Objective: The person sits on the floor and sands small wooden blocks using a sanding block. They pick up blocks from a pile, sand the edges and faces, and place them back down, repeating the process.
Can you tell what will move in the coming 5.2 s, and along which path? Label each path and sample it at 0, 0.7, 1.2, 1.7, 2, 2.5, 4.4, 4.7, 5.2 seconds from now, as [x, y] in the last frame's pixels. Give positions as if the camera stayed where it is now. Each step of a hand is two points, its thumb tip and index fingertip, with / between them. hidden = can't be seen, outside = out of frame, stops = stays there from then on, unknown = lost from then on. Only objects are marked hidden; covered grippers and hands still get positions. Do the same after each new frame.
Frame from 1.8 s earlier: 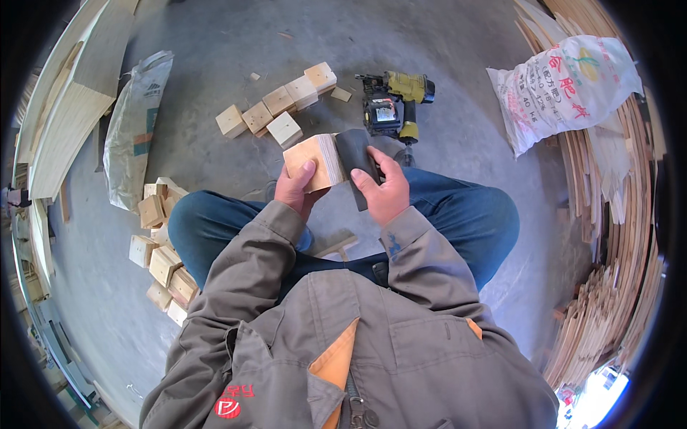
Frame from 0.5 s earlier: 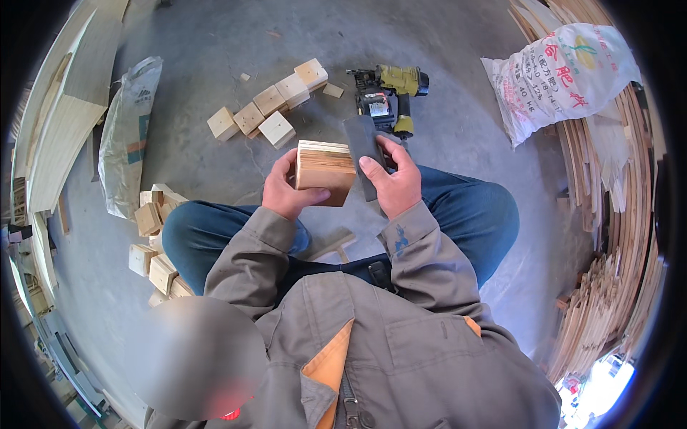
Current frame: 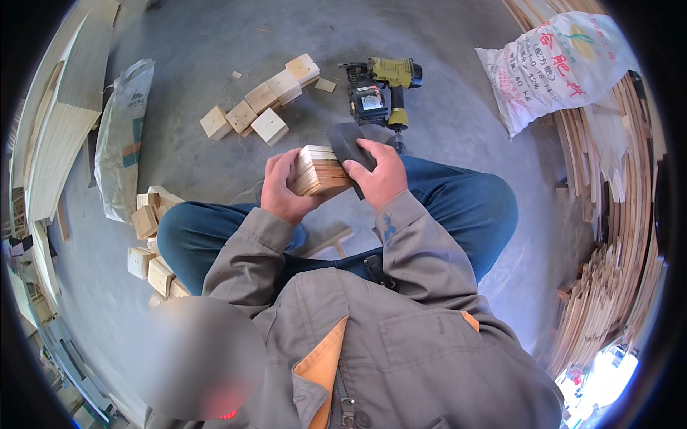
dark sanding block: [350, 150] [370, 152] [361, 177] [365, 172] [361, 174] [361, 171] [363, 152] stops
layered wooden block: [320, 172] [325, 162] [323, 164] [324, 154] [323, 152] [318, 147] [319, 167] [325, 170] [317, 166]
left hand: [327, 195]/[300, 149] [324, 189]/[296, 141] [320, 180]/[301, 141] [317, 183]/[293, 141] [317, 176]/[297, 142] [327, 172]/[298, 139] [313, 175]/[300, 154] [319, 184]/[301, 152] [320, 185]/[296, 149]
right hand: [346, 168]/[359, 142] [364, 154]/[371, 147] [369, 153]/[354, 153] [378, 149]/[357, 149] [374, 152]/[352, 151] [372, 152]/[357, 151] [361, 157]/[375, 143] stops

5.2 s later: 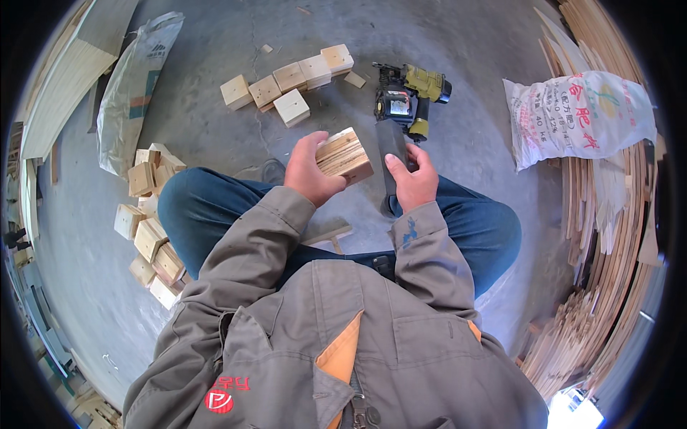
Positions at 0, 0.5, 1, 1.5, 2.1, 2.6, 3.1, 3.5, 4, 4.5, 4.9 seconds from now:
dark sanding block: [392, 152] [395, 148] [390, 145] [401, 153] [384, 159] [379, 167] [375, 170] [375, 171] [374, 168] [370, 166] [372, 162]
layered wooden block: [342, 159] [332, 145] [162, 96] [174, 162] [247, 196] [252, 213] [231, 211] [231, 214] hidden hidden hidden
left hand: [341, 178]/[324, 137] [328, 151]/[305, 125] [133, 118]/[157, 109] [163, 165]/[166, 166] [247, 215]/[241, 187] [245, 211]/[249, 201] [262, 212]/[259, 206] [264, 218]/[264, 214] [251, 207]/[249, 204] [238, 178]/[237, 172] [209, 109]/[203, 89]
right hand: [390, 158]/[404, 146] [391, 158]/[408, 144] [388, 152]/[405, 137] [400, 158]/[414, 145] [382, 165]/[397, 148] [377, 172]/[391, 155] [376, 177]/[388, 158] [376, 177]/[390, 158] [377, 178]/[390, 159] [372, 176]/[389, 157] [371, 172]/[388, 152]

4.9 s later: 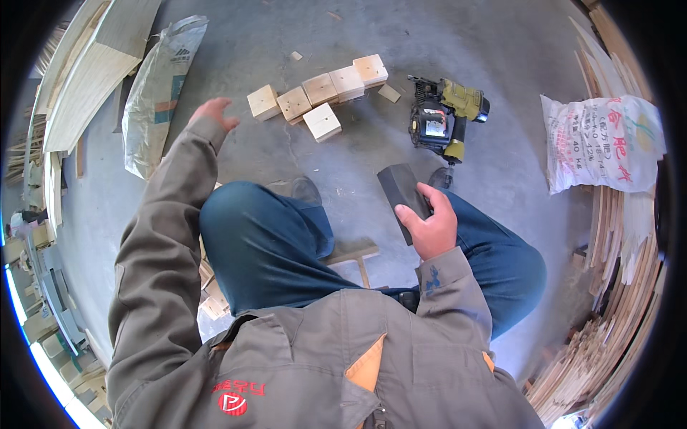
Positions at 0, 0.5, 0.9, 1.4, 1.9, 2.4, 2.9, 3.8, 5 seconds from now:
dark sanding block: [404, 197] [395, 204] [393, 209] [390, 209] [392, 209] [420, 209] [379, 220] [411, 191] [397, 199]
notched layered wooden block: [264, 103] [264, 103] [266, 105] [254, 108] [292, 86] [334, 193] [330, 204] [345, 213] [354, 181]
left hand: [235, 123]/[229, 101] [262, 122]/[260, 83] [262, 123]/[255, 89] [253, 119]/[242, 98] [281, 120]/[272, 69] [317, 212]/[328, 181] [318, 214]/[339, 181] [318, 219]/[349, 185] [330, 192]/[343, 171]
right hand: [402, 210]/[422, 187] [394, 222]/[412, 196] [392, 226]/[407, 205] [389, 226]/[406, 204] [389, 228]/[409, 199] [420, 220]/[435, 197] [380, 244]/[401, 202] [406, 197]/[423, 178] [408, 199]/[398, 188]

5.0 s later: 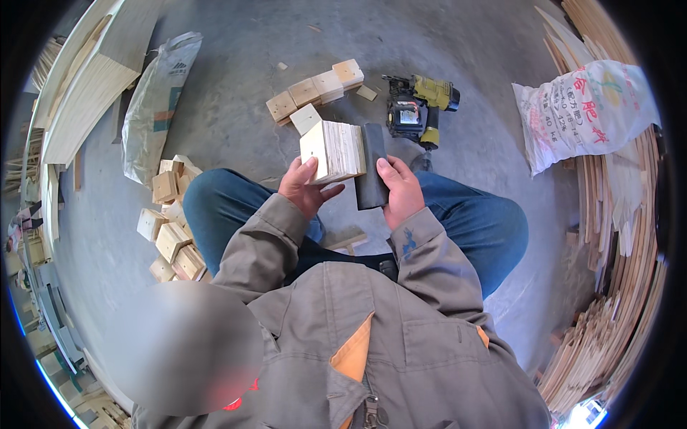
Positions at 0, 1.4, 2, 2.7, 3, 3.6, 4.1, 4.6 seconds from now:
dark sanding block: [371, 165] [376, 162] [372, 163] [372, 163] [372, 163] [370, 162] [364, 146] [359, 149]
notched layered wooden block: [333, 152] [309, 158] [309, 163] [309, 160] [303, 173] [313, 155] [327, 153] [327, 161]
left hand: [311, 157]/[324, 147] [278, 144]/[315, 139] [276, 145]/[314, 142] [274, 145]/[309, 140] [275, 147]/[316, 148] [279, 144]/[311, 139] [304, 147]/[328, 144] [309, 150]/[332, 149]
right hand: [380, 161]/[372, 157] [383, 164]/[382, 149] [378, 166]/[379, 152] [377, 167]/[379, 151] [376, 167]/[380, 151] [372, 169]/[382, 150] [358, 173]/[378, 143] [357, 172]/[376, 144]

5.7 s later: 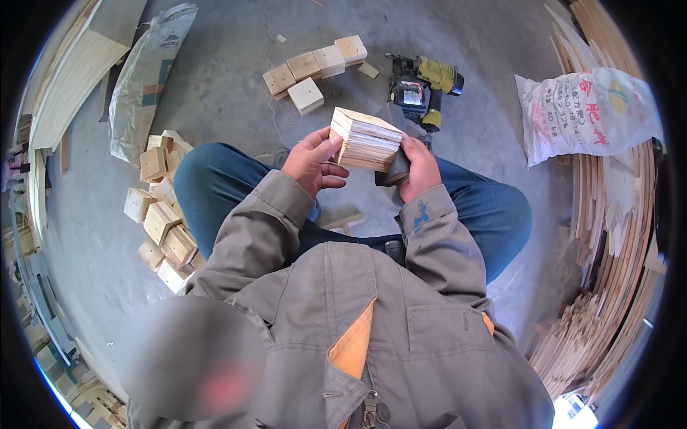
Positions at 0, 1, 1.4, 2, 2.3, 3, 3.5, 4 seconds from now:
dark sanding block: [395, 167] [390, 177] [386, 182] [383, 186] [385, 183] [388, 180] stops
notched layered wooden block: [366, 139] [373, 142] [386, 146] [384, 152] [380, 145] [368, 140] [364, 139] [360, 139]
left hand: [339, 136]/[340, 132] [318, 134]/[338, 134] [329, 146]/[346, 139] [348, 170]/[346, 136] [348, 165]/[339, 124] [333, 146]/[338, 120] [316, 128]/[335, 120] [326, 133]/[336, 121]
right hand: [406, 134]/[394, 133] [404, 141]/[388, 135] [399, 140]/[383, 136] [395, 141]/[381, 137] stops

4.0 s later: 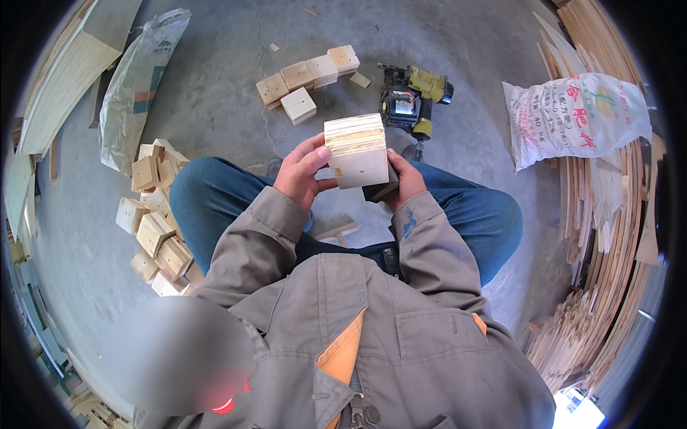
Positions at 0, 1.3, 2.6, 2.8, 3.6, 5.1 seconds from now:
dark sanding block: [382, 187] [381, 183] [385, 148] [386, 146] [387, 147] [381, 148]
notched layered wooden block: [356, 150] [354, 150] [322, 127] [319, 125] [305, 121] [325, 130]
left hand: [326, 145]/[334, 132] [330, 158]/[330, 130] [278, 133]/[313, 130] [275, 131]/[314, 131] [269, 132]/[310, 129] [282, 130]/[323, 130]
right hand: [391, 149]/[373, 150] [390, 149]/[378, 151] [404, 142]/[391, 139] [405, 140]/[392, 137] [406, 139]/[392, 137] [397, 142]/[384, 136]

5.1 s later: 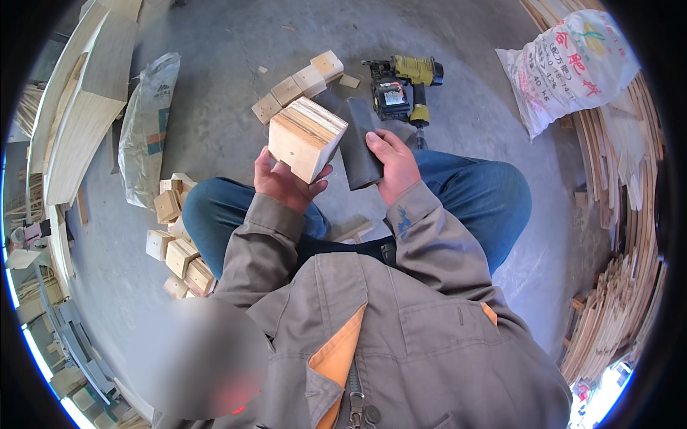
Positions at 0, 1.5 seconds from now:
notched layered wooden block: [306, 138] [324, 146]
left hand: [265, 147]/[306, 138] [302, 173]/[307, 127]

